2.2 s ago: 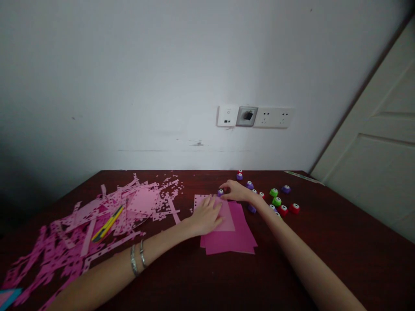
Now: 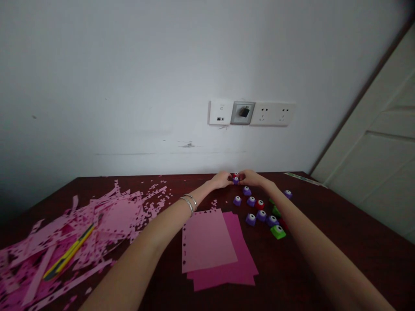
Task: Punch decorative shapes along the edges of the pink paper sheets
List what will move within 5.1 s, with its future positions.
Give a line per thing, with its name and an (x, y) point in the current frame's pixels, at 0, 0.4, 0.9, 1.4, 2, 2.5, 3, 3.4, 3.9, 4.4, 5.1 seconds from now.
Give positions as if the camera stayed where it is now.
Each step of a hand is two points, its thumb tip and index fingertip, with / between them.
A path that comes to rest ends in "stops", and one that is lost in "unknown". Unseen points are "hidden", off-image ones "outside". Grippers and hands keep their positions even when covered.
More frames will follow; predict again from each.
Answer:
purple craft punch: (236, 181) (236, 180) (222, 183) (212, 201) stops
left hand: (235, 185)/(233, 184) (236, 184)/(233, 183) (221, 188)/(219, 184) (212, 207)/(209, 201) (213, 208)/(209, 201) (205, 215)/(200, 206) (195, 223)/(194, 215) (197, 216)/(195, 212) (199, 213)/(196, 213) stops
right hand: (240, 184)/(237, 183) (239, 184)/(238, 183) (225, 188)/(224, 185) (216, 205)/(215, 201) (218, 205)/(215, 201) (225, 208)/(224, 208) (224, 211)/(223, 212) (223, 209)/(222, 212) stops

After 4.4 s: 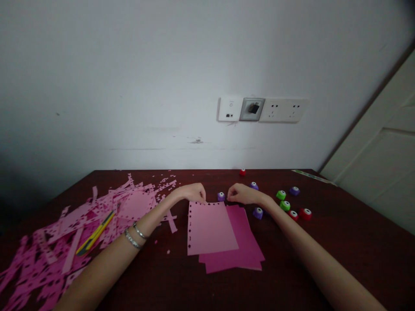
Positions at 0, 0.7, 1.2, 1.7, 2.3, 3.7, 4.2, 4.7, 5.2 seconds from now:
light pink paper sheet with punched edges: (211, 226) (210, 225) (211, 223) (211, 220) (208, 219) stops
left hand: (206, 204)/(205, 206) (206, 203)/(204, 204) (206, 202)/(204, 203) (206, 199)/(205, 200) (205, 198)/(203, 200) (225, 198)/(215, 198) (225, 197)/(216, 199) (222, 192)/(213, 194) (212, 214)/(208, 201)
right hand: (230, 199)/(231, 203) (231, 199)/(231, 203) (231, 198)/(230, 201) (231, 196)/(229, 199) (231, 196)/(229, 199) (218, 197)/(229, 202) (224, 198)/(228, 201) (220, 194)/(232, 199) (224, 200)/(221, 196)

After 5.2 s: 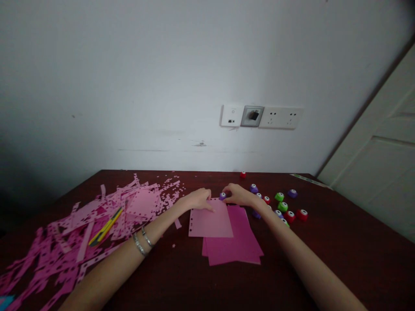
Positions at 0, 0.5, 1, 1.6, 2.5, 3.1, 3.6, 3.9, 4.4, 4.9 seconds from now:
light pink paper sheet with punched edges: (210, 218) (210, 218) (210, 218) (210, 218) (210, 218) (210, 218) (210, 218) (210, 218) (206, 220) (217, 193)
purple craft punch: (222, 196) (234, 196) (250, 197) (255, 198) stops
red craft punch: (243, 175) (243, 175) (243, 175) (243, 175) (243, 175) (226, 184) (221, 195) stops
left hand: (214, 213)/(210, 201) (214, 212)/(210, 200) (214, 213)/(211, 199) (221, 190)/(218, 184) (240, 177)/(241, 176) (225, 189)/(224, 186) (220, 200)/(219, 194) (212, 204)/(211, 196) (206, 204)/(201, 202) (209, 182)/(206, 183)
right hand: (225, 200)/(222, 197) (237, 199)/(235, 194) (255, 201)/(248, 195) (256, 183)/(252, 180) (245, 178)/(244, 177) (230, 188)/(229, 186) (225, 198)/(224, 195) (226, 197)/(223, 193) (226, 196)/(223, 192) (234, 186)/(232, 189)

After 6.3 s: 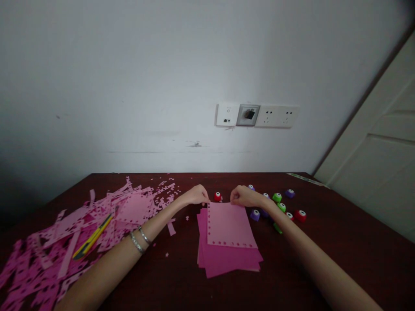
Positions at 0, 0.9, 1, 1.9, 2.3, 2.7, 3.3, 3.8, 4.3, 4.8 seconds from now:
light pink paper sheet with punched edges: (230, 224) (232, 220) (233, 219) stops
right hand: (236, 201)/(232, 205) (239, 199)/(236, 204) (239, 199)/(236, 204) (240, 197)/(237, 201) (239, 196)/(237, 200) (238, 196)/(235, 200) (236, 195)/(235, 198) (223, 192)/(221, 193) (215, 191)/(220, 198) (217, 195)/(226, 202)

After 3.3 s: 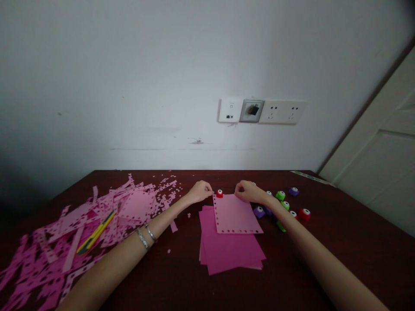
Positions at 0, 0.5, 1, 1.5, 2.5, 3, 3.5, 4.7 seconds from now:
red craft punch: (219, 194) (219, 194) (219, 194) (220, 195) (220, 195) (219, 196) (219, 195) (260, 197)
left hand: (213, 192)/(212, 195) (213, 189)/(213, 191) (217, 184)/(215, 190) (222, 188)/(214, 195) (226, 196)/(213, 194) (224, 192)/(212, 196) (234, 231)/(227, 209) (236, 241)/(227, 213)
right hand: (238, 192)/(237, 196) (225, 189)/(223, 190) (217, 188)/(222, 196) (219, 193)/(228, 200) (221, 198)/(226, 199) (222, 196)/(228, 199) (224, 198)/(220, 191) (260, 202)/(261, 197)

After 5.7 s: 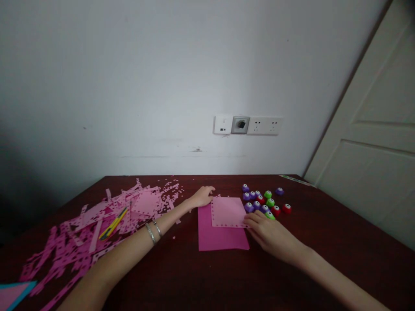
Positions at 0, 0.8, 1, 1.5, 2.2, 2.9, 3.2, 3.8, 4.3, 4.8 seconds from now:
light pink paper sheet with punched edges: (229, 212) (226, 209) (227, 205) (222, 183) (220, 188) (228, 187) (222, 185) (221, 211) (219, 206) (216, 203)
left hand: (213, 197)/(215, 189) (218, 197)/(215, 196) (219, 189)/(218, 189) (204, 169)/(205, 173) (203, 188)/(204, 187) (211, 204)/(220, 177) (213, 184)/(215, 185) (219, 195)/(211, 200) (215, 187)/(216, 191) (216, 182)/(217, 187)
right hand: (252, 227)/(246, 228) (239, 217)/(233, 218) (240, 192)/(235, 188) (235, 181)/(236, 182) (233, 190)/(235, 190) (236, 183)/(233, 179) (237, 182)/(234, 182) (220, 187)/(218, 190) (222, 184)/(220, 186) (216, 182)/(216, 183)

